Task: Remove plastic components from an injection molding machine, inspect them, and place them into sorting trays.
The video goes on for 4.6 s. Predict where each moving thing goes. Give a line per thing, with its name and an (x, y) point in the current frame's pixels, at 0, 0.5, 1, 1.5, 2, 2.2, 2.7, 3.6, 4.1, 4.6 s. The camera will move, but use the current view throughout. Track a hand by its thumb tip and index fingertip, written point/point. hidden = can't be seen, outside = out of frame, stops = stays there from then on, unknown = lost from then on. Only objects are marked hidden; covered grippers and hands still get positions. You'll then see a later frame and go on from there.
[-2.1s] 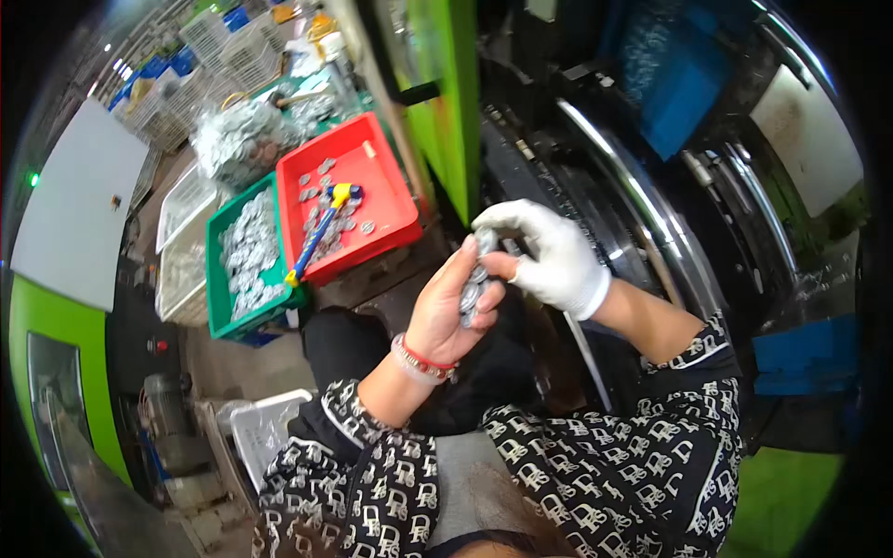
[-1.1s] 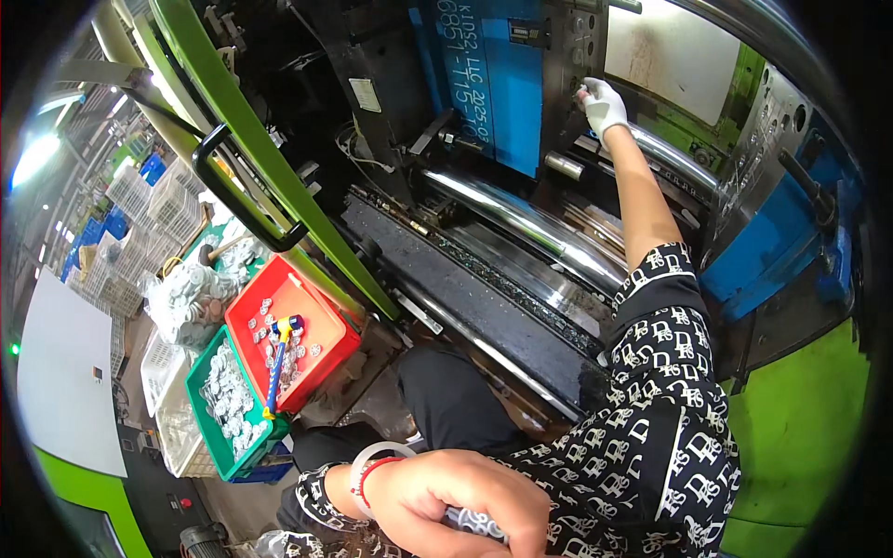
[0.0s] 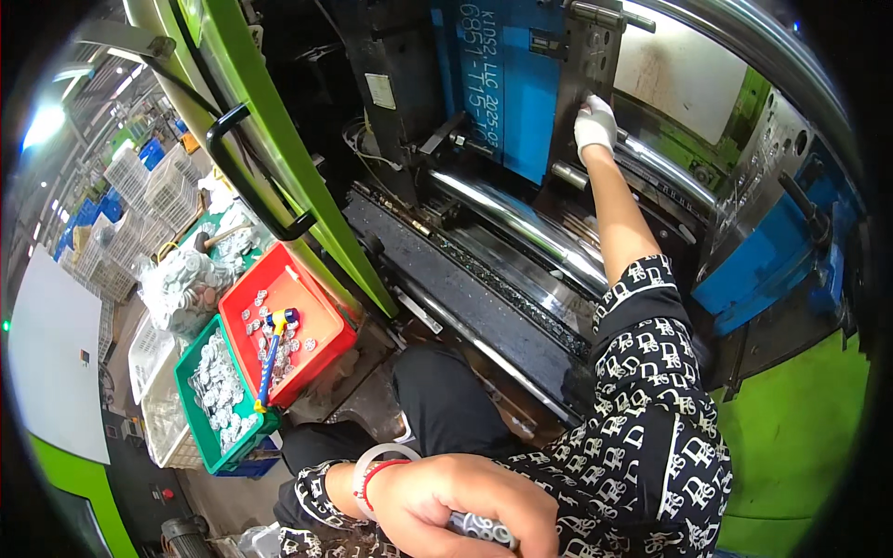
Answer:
handful of small metal discs: (483, 529) (456, 532) (383, 374) (399, 374) (386, 372) (387, 374) (395, 422) (401, 455) stops
small ribbed metal disc: hidden hidden hidden (391, 338) (386, 320) (396, 329) (624, 86) (606, 92) (604, 87) hidden
left hand: outside outside (359, 324)/(381, 301) (386, 329)/(400, 298) (376, 323)/(394, 330) (384, 328)/(400, 339) (377, 426)/(377, 429) (394, 440)/(399, 446) stops
right hand: (584, 105)/(587, 97) (589, 88)/(590, 73) (379, 342)/(356, 315) (415, 350)/(385, 328) (405, 329)/(381, 305) (407, 341)/(379, 316) (620, 88)/(626, 76) (601, 94)/(609, 84) (599, 91)/(608, 82) (613, 107)/(610, 89)

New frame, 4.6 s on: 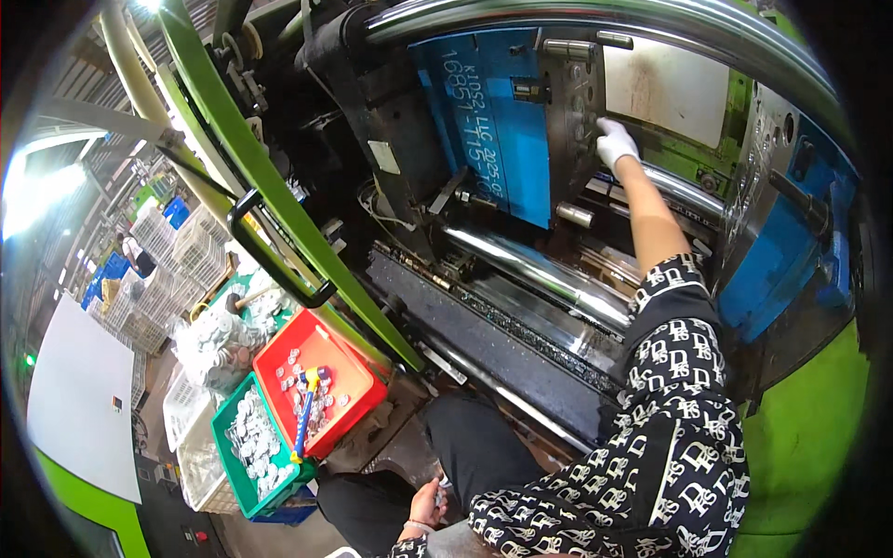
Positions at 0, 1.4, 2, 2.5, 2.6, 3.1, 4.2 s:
handful of small metal discs: (441, 494) (409, 437) (432, 476) (442, 491) stops
small ribbed metal disc: hidden (389, 380) (423, 281) (596, 103) (593, 103) (594, 98) hidden
left hand: (432, 480)/(439, 490) (385, 398)/(404, 399) (395, 409)/(414, 409) (431, 481)/(436, 487) (434, 480)/(439, 488) stops
right hand: (605, 135)/(599, 118) (398, 383)/(388, 366) (443, 283)/(436, 253) (593, 104)/(594, 96) (591, 105)/(592, 96) (590, 100)/(591, 92) (593, 109)/(588, 97)

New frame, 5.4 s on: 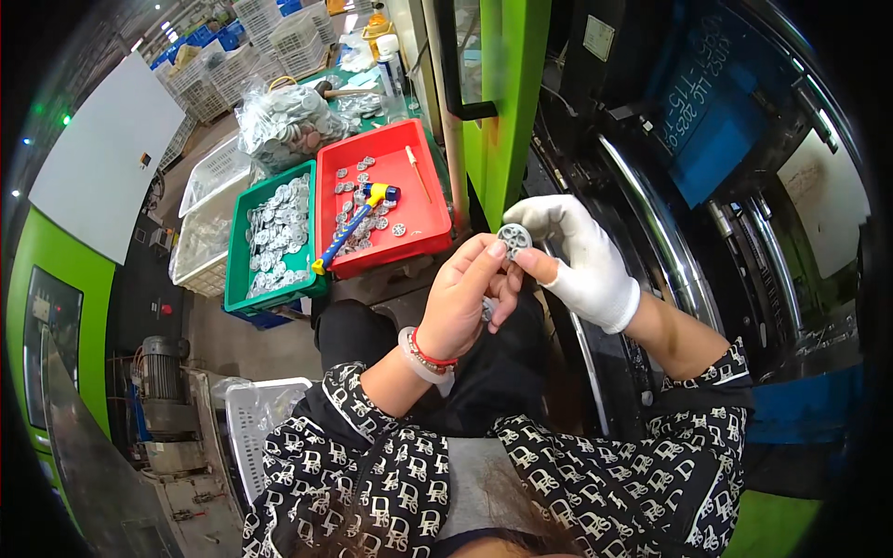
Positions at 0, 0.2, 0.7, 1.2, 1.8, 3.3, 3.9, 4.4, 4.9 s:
small ribbed metal disc: (513, 240) (522, 251) (829, 159) (800, 139) (800, 136) hidden hidden hidden hidden
large flat metal disc with holes: hidden hidden hidden hidden hidden hidden hidden (341, 230) (391, 276)
left hand: (496, 244)/(512, 258) (504, 244)/(520, 264) (449, 98)/(424, 87) (440, 85)/(414, 81) (440, 88)/(416, 79) (358, 189)/(357, 187) (306, 231)/(302, 218) (333, 238)/(344, 223) (376, 263)/(399, 257)
right hand: (525, 251)/(528, 224) (538, 270)/(517, 227) (825, 150)/(830, 152) (794, 138)/(801, 135) (797, 135)/(804, 129) (799, 163)/(802, 149) (791, 168)/(784, 142) (512, 231)/(503, 217) (414, 288)/(412, 277)

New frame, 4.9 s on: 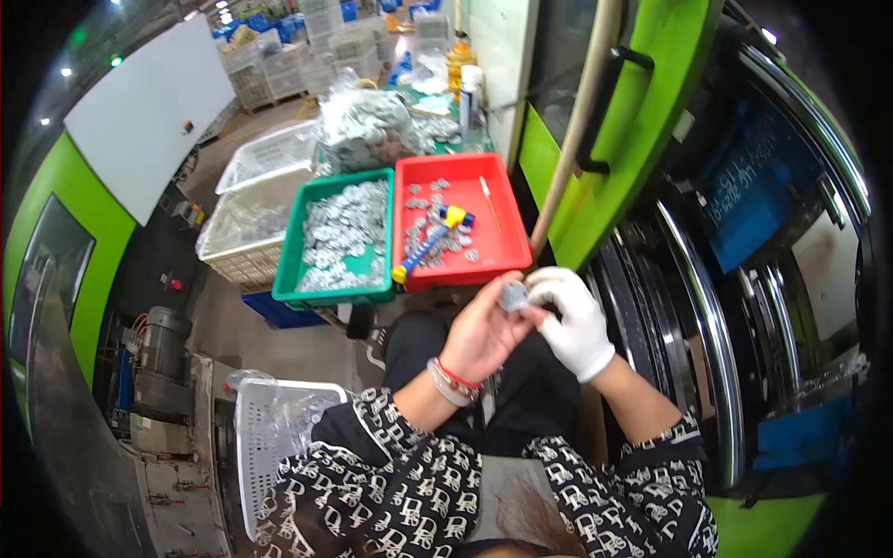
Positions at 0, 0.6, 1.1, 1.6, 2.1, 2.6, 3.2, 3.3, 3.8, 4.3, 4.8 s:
large flat metal disc with holes: (513, 296) (545, 301) (574, 297) (775, 263) (767, 256) (769, 255) (769, 257) (768, 256) hidden hidden hidden
large flat metal disc with holes: hidden hidden (540, 342) (476, 391) hidden hidden hidden hidden (587, 327) (633, 289) (639, 293)
left hand: (497, 281)/(520, 280) (529, 302)/(533, 320) (553, 305)/(556, 328) (480, 372)/(474, 380) (482, 376)/(478, 383) (486, 379)/(482, 385) (490, 379)/(482, 386) (493, 378)/(484, 386) (582, 269)/(617, 290) (607, 280)/(628, 292) (624, 289)/(634, 300)
right hand: (536, 311)/(540, 300) (559, 324)/(557, 296) (580, 321)/(582, 275) (772, 260)/(779, 259) (763, 259)/(769, 254) (761, 255)/(768, 251) (768, 258)/(769, 253) (768, 260)/(768, 255) (649, 306)/(653, 291) (647, 294)/(652, 283) (640, 318)/(644, 275)

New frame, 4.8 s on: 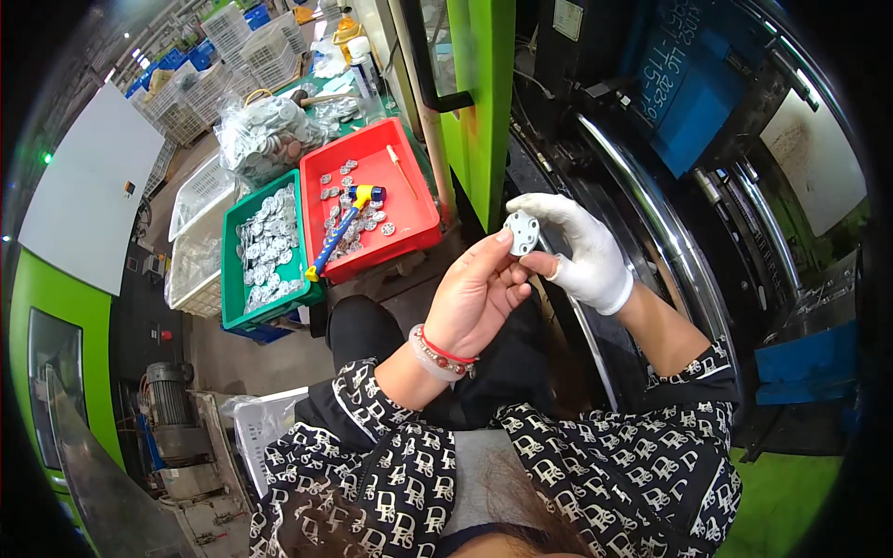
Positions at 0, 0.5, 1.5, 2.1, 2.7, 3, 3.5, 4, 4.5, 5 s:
blue and yellow mallet: (340, 227) (340, 227) (340, 227) (340, 227) (340, 227) (340, 227) (340, 227) (358, 211) (426, 166) (785, 222)
large flat metal disc with holes: (520, 233) (716, 136) (740, 149) (739, 146) (743, 150) hidden hidden hidden hidden hidden
left hand: (499, 233)/(518, 242) (484, 130)/(459, 110) (401, 58)/(367, 44) (406, 56)/(365, 47) (401, 58)/(371, 45) (400, 67)/(377, 44) (385, 255)/(376, 242) (361, 226)/(364, 230) (457, 297)/(441, 271) (454, 336)/(453, 324)
right hand: (527, 264)/(523, 210) (711, 144)/(719, 123) (735, 152)/(743, 148) (733, 149)/(739, 144) (742, 150)/(741, 147) (738, 158)/(739, 151) (755, 151)/(756, 137) (546, 160)/(538, 153) (422, 281)/(418, 240) (716, 222)/(709, 221)

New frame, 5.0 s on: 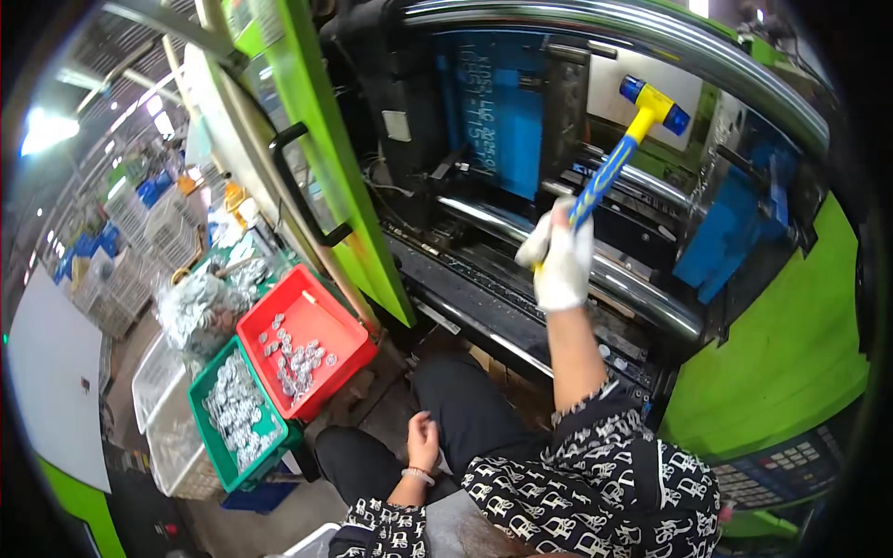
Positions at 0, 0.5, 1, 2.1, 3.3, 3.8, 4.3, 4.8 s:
blue and yellow mallet: (611, 167) (635, 144) (625, 145) (555, 147) (612, 197) (583, 169) (615, 122) (577, 118)
left hand: (434, 422)/(428, 414) (429, 434)/(428, 434) (429, 444)/(428, 444) (429, 450)/(426, 448) (440, 458)/(435, 453) stops
right hand: (561, 209)/(558, 211) (635, 161)/(601, 156) (614, 159)/(584, 158) (562, 159)/(536, 171) (595, 203)/(569, 199) (580, 178)/(558, 186) (599, 123)/(577, 133) (585, 130)/(569, 140)

